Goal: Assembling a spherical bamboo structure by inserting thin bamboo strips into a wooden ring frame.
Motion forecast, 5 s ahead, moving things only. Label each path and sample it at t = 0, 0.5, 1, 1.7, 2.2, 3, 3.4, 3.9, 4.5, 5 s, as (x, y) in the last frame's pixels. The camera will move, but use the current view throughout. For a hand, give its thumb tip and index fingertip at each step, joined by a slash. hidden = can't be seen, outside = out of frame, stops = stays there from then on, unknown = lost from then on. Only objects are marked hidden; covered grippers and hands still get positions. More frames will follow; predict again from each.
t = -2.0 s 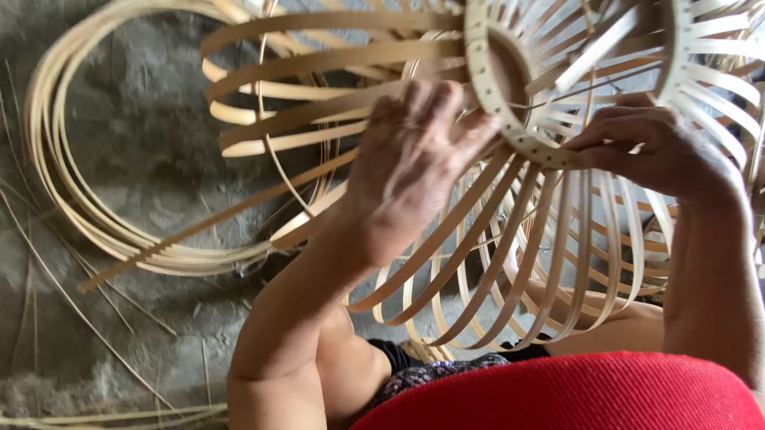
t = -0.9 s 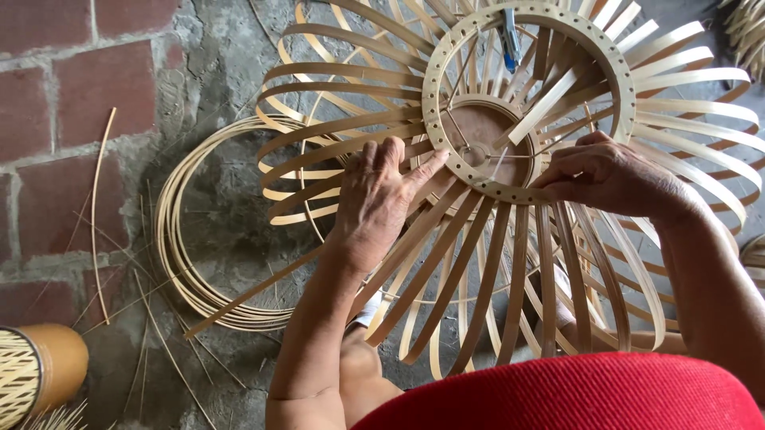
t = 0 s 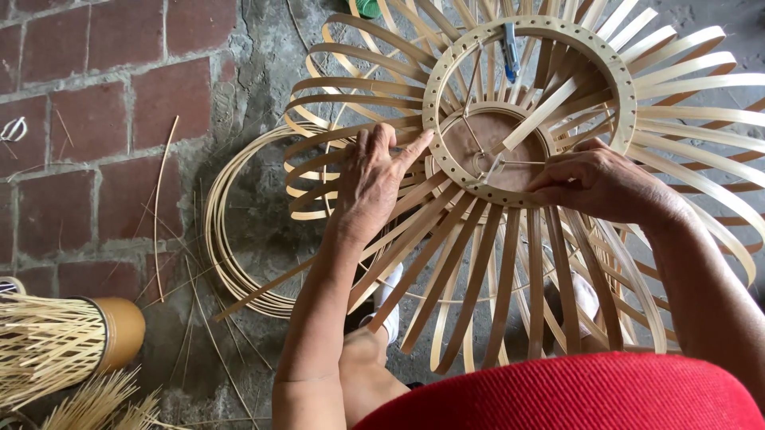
spherical bamboo strip frame with wooden rings: (516, 129) (518, 129) (508, 127) (503, 129) (498, 130) (491, 130) (485, 132) (487, 133) (484, 134) (481, 134)
left hand: (383, 162)/(428, 131) (380, 149)/(420, 116) (381, 133)/(412, 101) (380, 112)/(410, 81) (378, 93)/(408, 65) (391, 84)/(410, 56) (388, 69)/(417, 46) (393, 70)/(411, 50) (412, 54)/(407, 53) (406, 51)/(405, 27)
right hand: (531, 196)/(529, 192) (524, 196)/(523, 190) (518, 194)/(518, 189) (512, 195)/(513, 190) (505, 195)/(505, 190) (494, 198)/(493, 195) (491, 205)/(490, 200) (486, 205)/(486, 200) (478, 208)/(477, 202) (478, 210)/(476, 204)

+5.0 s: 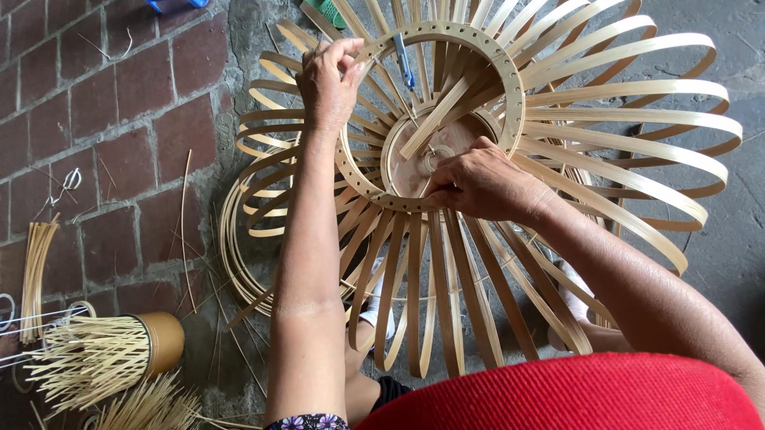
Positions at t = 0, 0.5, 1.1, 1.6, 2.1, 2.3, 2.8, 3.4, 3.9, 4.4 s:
left hand: (365, 66)/(359, 46) (363, 67)/(358, 47) (363, 67)/(361, 36) (365, 70)/(371, 38) (365, 65)/(358, 59) (366, 64)/(358, 60) (386, 73)/(391, 80) (399, 55)/(407, 75) stops

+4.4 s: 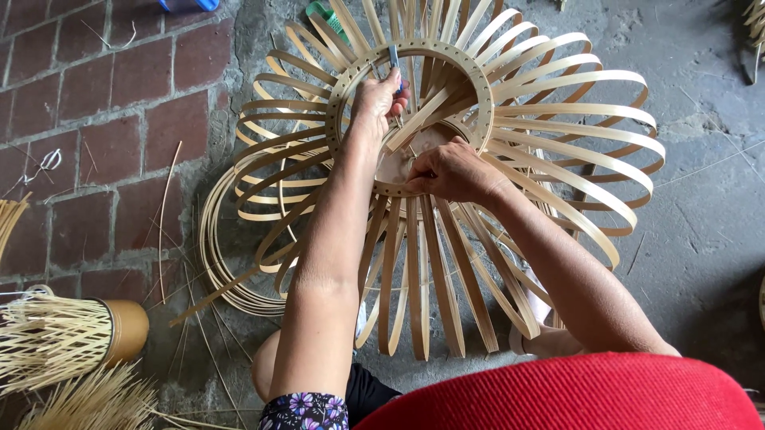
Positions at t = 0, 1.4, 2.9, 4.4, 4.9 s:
metal spring clip with blue handles: (396, 68) (370, 163) (468, 162) stops
left hand: (397, 69)/(404, 83) (365, 178)/(380, 181) (339, 128)/(327, 124) (338, 129)/(334, 130) (361, 144)/(333, 140)
right hand: (410, 189)/(415, 184) (412, 179)/(414, 176) (453, 172)/(450, 152) (450, 175)/(452, 157) (451, 175)/(455, 164)

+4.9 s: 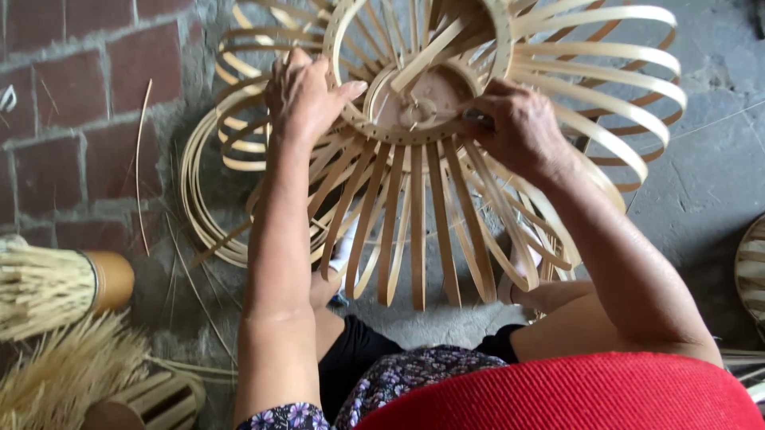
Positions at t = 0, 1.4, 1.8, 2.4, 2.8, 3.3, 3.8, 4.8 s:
spherical bamboo strip frame with wooden rings: (422, 74) (409, 106) (409, 104) (416, 90) (420, 82) (437, 73) (442, 68) (411, 77)
metal spring clip with blue handles: (477, 118) (476, 118) (473, 111) (545, 100) (522, 154) hidden hidden hidden
right hand: (462, 130)/(467, 118) (458, 130)/(465, 118) (455, 124)/(461, 111) (519, 106)/(519, 96) (515, 135)/(508, 136) (461, 156)/(450, 116) (449, 164)/(446, 120) (452, 132)/(442, 122)

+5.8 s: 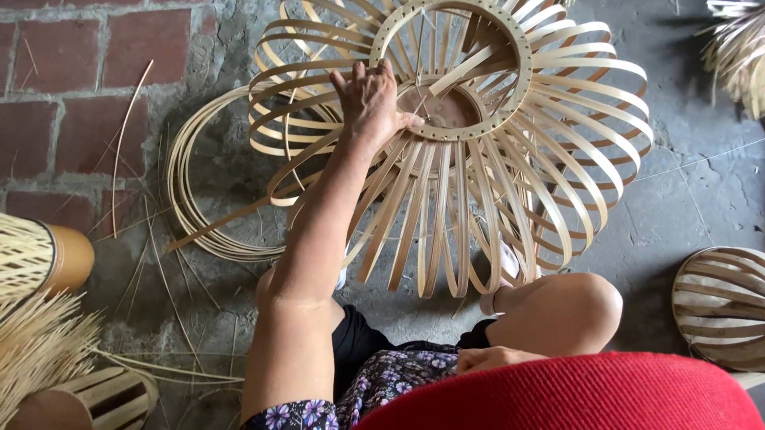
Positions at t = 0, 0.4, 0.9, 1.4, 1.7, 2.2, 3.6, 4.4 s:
spherical bamboo strip frame with wooden rings: (447, 93) (444, 94) (445, 92) (448, 88) (451, 90) (452, 95) (465, 90) (464, 97)
metal spring clip with blue handles: hidden hidden (461, 346) (462, 364) (455, 372) (543, 228) (394, 75) (391, 82)
right hand: (487, 362)/(467, 335) (475, 378)/(454, 365) (488, 344)/(470, 341) (487, 369)/(469, 355) (483, 385)/(455, 363) (569, 253)/(568, 222) (407, 45)/(419, 65) (408, 56)/(405, 74)

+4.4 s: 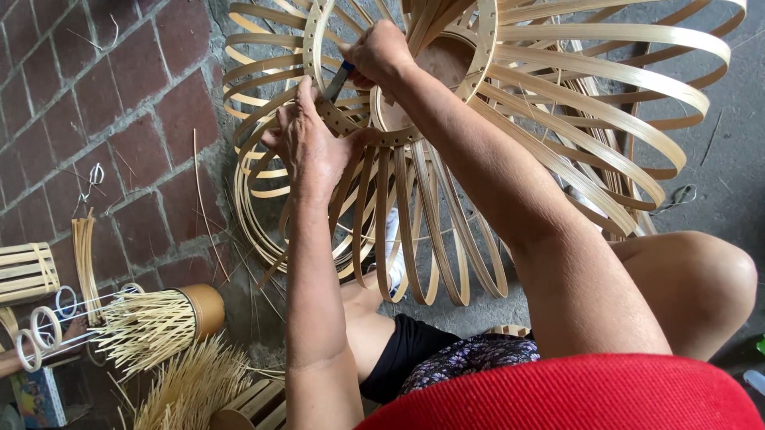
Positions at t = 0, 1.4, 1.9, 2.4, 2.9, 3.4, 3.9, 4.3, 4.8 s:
spherical bamboo strip frame with wooden rings: (412, 69) (410, 67) (409, 73) (400, 65) (389, 81) (396, 104) (389, 118) (380, 116) (383, 111)
right hand: (340, 45)/(348, 64) (340, 53)/(346, 70) (353, 22)/(385, 35) (523, 82)/(518, 79) (458, 163)/(447, 129) (446, 152)/(442, 127) (451, 141)/(442, 120) (449, 143)/(438, 123) (442, 152)/(435, 131)

